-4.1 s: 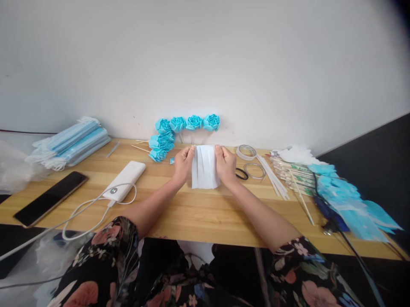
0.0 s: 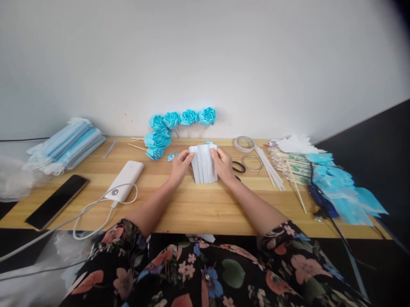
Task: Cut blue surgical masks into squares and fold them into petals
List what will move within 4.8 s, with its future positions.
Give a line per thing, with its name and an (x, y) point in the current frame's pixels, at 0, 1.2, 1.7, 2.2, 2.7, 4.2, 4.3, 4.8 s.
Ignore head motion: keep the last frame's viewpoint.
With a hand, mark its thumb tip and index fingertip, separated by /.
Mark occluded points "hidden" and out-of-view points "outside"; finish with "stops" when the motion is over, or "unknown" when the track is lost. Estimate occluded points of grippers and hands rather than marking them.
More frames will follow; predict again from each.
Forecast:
blue and white surgical mask piece: (204, 164) (198, 163) (198, 165) (199, 162) (204, 161) (204, 154) stops
left hand: (195, 153)/(195, 155) (182, 147)/(181, 156) (186, 148)/(182, 159) (184, 147)/(184, 155) (198, 155)/(197, 157) (202, 158)/(198, 154) (196, 154)/(195, 157) (191, 151)/(188, 160)
right hand: (212, 149)/(218, 159) (212, 151)/(218, 162) (212, 149)/(218, 161) (213, 148)/(218, 159) (221, 143)/(223, 156) (217, 146)/(221, 159) stops

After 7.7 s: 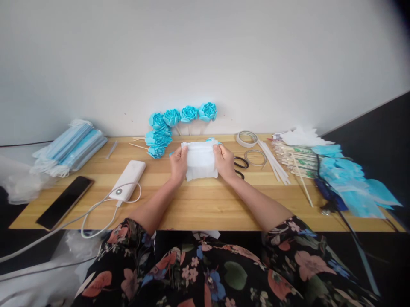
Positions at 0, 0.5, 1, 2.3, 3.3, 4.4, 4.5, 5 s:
blue and white surgical mask piece: (201, 160) (200, 160) (202, 162) (202, 154) (198, 150) (205, 148) (205, 148) (200, 149)
left hand: (186, 146)/(186, 155) (186, 146)/(186, 156) (190, 146)/(190, 156) (190, 148)/(190, 158) (187, 146)/(188, 155) (199, 150)/(197, 155) (203, 153)/(198, 153) (189, 147)/(188, 157)

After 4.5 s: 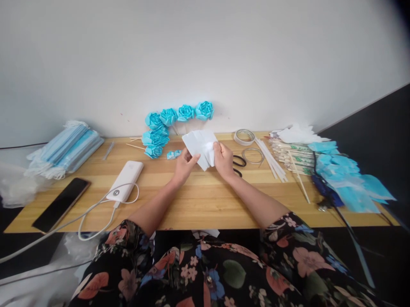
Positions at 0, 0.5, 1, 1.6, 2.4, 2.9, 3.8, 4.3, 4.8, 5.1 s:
blue and white surgical mask piece: (202, 148) (197, 149) (198, 147) (202, 151) (199, 157) (197, 158) (196, 148) (200, 155) stops
left hand: (200, 152)/(196, 152) (186, 147)/(185, 156) (184, 145)/(184, 153) (190, 149)/(186, 159) (188, 147)/(189, 154) (184, 145)/(186, 152) (191, 149)/(189, 145) (187, 150)/(189, 148) (188, 152)/(191, 151) (187, 153)/(193, 155)
right hand: (216, 141)/(219, 154) (211, 144)/(217, 157) (212, 144)/(217, 156) (217, 140)/(221, 152) (212, 143)/(219, 155) (211, 143)/(216, 155) (209, 146)/(210, 149) (213, 146)/(211, 146) (212, 144)/(212, 146) (211, 145)/(210, 140)

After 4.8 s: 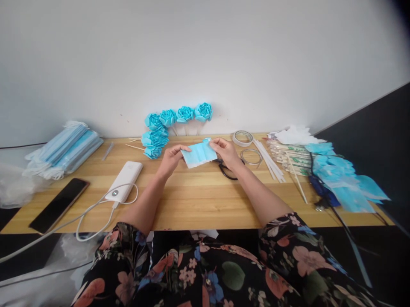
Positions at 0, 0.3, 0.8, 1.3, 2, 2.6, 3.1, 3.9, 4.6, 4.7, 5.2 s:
blue and white surgical mask piece: (199, 154) (200, 154) (202, 152) (200, 152) (193, 153) (198, 169) (196, 160) (206, 154) (207, 155) (208, 155) (201, 169)
left hand: (187, 152)/(190, 152) (186, 154)/(192, 155) (187, 151)/(192, 154) (189, 150)/(187, 141) (182, 144)/(179, 148) (196, 153)/(194, 153) (198, 155)/(196, 154) (201, 157)/(195, 163) (200, 158)/(193, 164) (201, 159)/(193, 166) (203, 159)/(199, 159)
right hand: (210, 144)/(210, 146) (209, 146)/(209, 140) (210, 145)/(209, 136) (210, 145)/(209, 136) (205, 151)/(202, 141) (197, 158)/(201, 162) (199, 154)/(198, 143) (213, 140)/(213, 143) (214, 140)/(212, 142) (214, 141)/(212, 143) (200, 155)/(198, 156)

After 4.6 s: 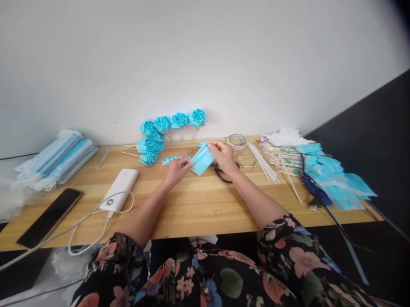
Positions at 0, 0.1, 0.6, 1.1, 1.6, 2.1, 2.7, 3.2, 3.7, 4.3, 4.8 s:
blue and white surgical mask piece: (202, 159) (203, 160) (196, 174) (193, 161) (183, 163) (186, 165) (196, 173) (192, 173) (183, 159) (183, 161) (184, 162)
left hand: (196, 163)/(189, 169) (196, 164)/(189, 171) (198, 164)/(194, 164) (189, 156)/(187, 158) (177, 152)/(175, 160) (179, 153)/(177, 162) (195, 162)/(192, 167) (195, 160)/(189, 165) (178, 151)/(178, 154) (177, 151)/(179, 157) (176, 152)/(177, 159)
right hand: (208, 145)/(206, 147) (208, 145)/(206, 148) (195, 159)/(193, 161) (188, 166)/(189, 157) (185, 175)/(184, 161) (193, 156)/(190, 149) (194, 158)/(194, 161) (195, 156)/(193, 153) (183, 171)/(184, 170) (184, 174)/(188, 177) (183, 161)/(189, 168)

